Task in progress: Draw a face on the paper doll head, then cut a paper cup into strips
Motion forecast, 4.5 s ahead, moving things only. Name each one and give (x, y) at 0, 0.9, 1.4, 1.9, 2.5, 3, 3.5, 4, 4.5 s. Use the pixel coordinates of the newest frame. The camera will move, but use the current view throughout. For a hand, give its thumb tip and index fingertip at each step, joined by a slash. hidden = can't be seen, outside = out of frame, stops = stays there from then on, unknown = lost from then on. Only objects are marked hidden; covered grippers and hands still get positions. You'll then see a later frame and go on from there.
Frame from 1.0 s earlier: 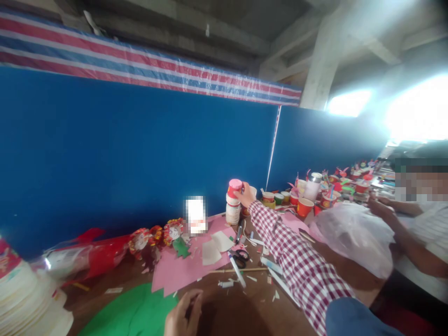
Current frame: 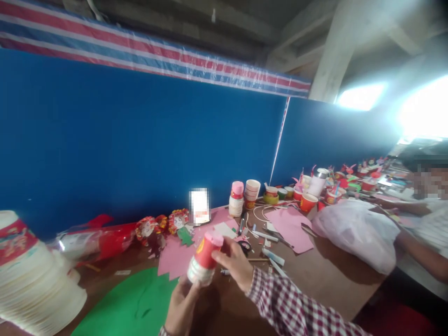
red paper cup with gold emblem: (207, 251) (248, 181) (216, 273) (220, 276) (220, 276) (220, 276) (210, 271) (206, 284) (212, 281)
pink paper cap: (214, 237) (254, 172) (217, 262) (218, 262) (220, 261) (220, 261) (214, 253) (215, 261) (246, 229)
short stack of floral cups with pink top: (199, 273) (202, 264) (190, 258) (199, 260) (238, 184) (238, 191) stops
right hand: (216, 249)/(215, 235) (249, 179)/(255, 174) (224, 281)/(217, 247) (203, 272)/(201, 236) (234, 185)/(240, 179) (235, 203)/(241, 191) (211, 266)/(211, 245) (221, 258)/(213, 257) (253, 223)/(247, 220)

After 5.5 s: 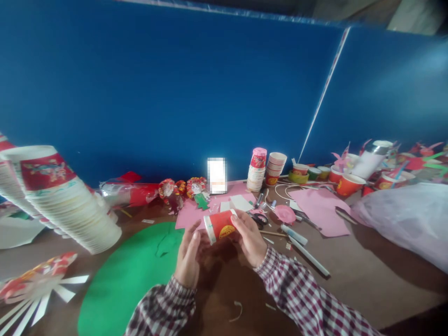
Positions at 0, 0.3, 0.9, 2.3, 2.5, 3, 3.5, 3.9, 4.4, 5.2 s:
red paper cup with gold emblem: (221, 226) (220, 227) (206, 230) (212, 243) (212, 244) (211, 247) (212, 254) (214, 258) (218, 263) (225, 250)
left hand: (198, 231)/(200, 221) (210, 236)/(204, 221) (197, 227)/(202, 225) (204, 233)/(217, 230) (205, 232)/(216, 229) (205, 230)/(210, 228) (206, 233)/(211, 232) (207, 237)/(207, 237) (209, 241)/(209, 245) (209, 247)/(208, 244)
right hand: (235, 214)/(230, 212) (233, 216)/(226, 217) (219, 234)/(217, 228) (228, 224)/(224, 225) (228, 225)/(225, 228) (229, 224)/(225, 231) (224, 229)/(223, 237) (219, 238)/(220, 245) (219, 239)/(220, 243) (216, 255)/(224, 225)

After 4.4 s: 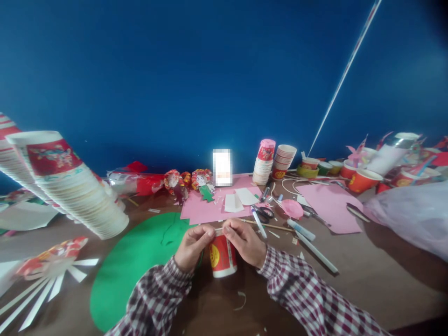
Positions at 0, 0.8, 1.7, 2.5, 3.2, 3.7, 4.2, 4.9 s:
red paper cup with gold emblem: (223, 254) (227, 233) (220, 240) (218, 240) (221, 238) (221, 237) (219, 238) (216, 238)
left hand: (213, 232)/(213, 236) (213, 237)/(212, 234) (203, 241)/(209, 243) (206, 244)/(210, 250) (213, 246)/(215, 246) (216, 246)/(213, 245) (205, 244)/(210, 247) (207, 243)/(208, 247)
right hand: (224, 230)/(225, 234) (220, 246)/(229, 216) (215, 255)/(221, 222) (217, 253)/(221, 221) (219, 248)/(223, 219) stops

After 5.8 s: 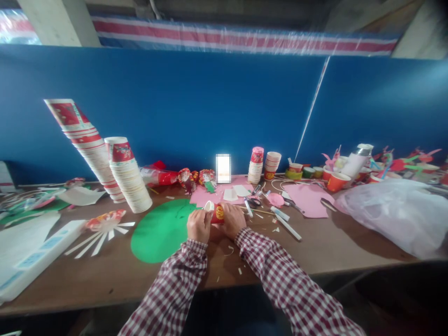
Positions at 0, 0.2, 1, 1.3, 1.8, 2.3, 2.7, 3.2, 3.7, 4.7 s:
left hand: (211, 212)/(210, 218) (210, 212)/(210, 216) (209, 211)/(209, 214) (208, 212)/(209, 216) (210, 212)/(210, 216) (210, 212)/(210, 214) (210, 212)/(210, 216) (209, 212)/(209, 214) (207, 212)/(208, 215) (202, 210)/(205, 209)

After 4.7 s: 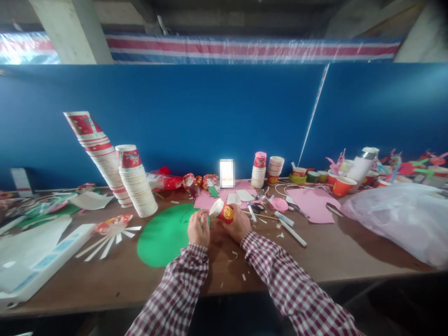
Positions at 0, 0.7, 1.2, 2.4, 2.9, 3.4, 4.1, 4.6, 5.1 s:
left hand: (206, 214)/(209, 214) (206, 214)/(208, 213) (205, 214)/(210, 214) (209, 214)/(210, 221) (204, 214)/(208, 223) (202, 213)/(208, 220) (215, 217)/(215, 221) (210, 216)/(213, 220) (209, 216)/(214, 220)
right hand: (220, 222)/(228, 206) (223, 218)/(228, 205) (226, 214)/(228, 209) (225, 215)/(228, 209) (224, 216)/(227, 208) (224, 216)/(227, 208) (230, 209)/(230, 207) stops

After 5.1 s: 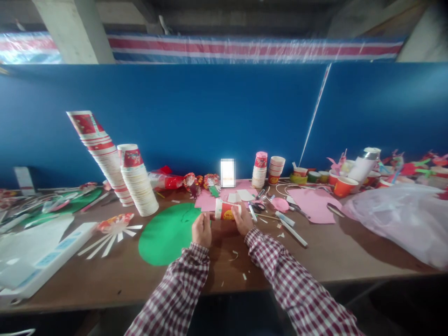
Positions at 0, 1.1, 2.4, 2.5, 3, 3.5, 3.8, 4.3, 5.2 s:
right hand: (233, 207)/(232, 205) (235, 205)/(233, 206) (225, 218)/(229, 204) (225, 219)/(229, 203) (223, 219)/(229, 205) (224, 218)/(229, 205) (223, 217)/(229, 205) (223, 218)/(228, 205) (221, 221)/(227, 206)

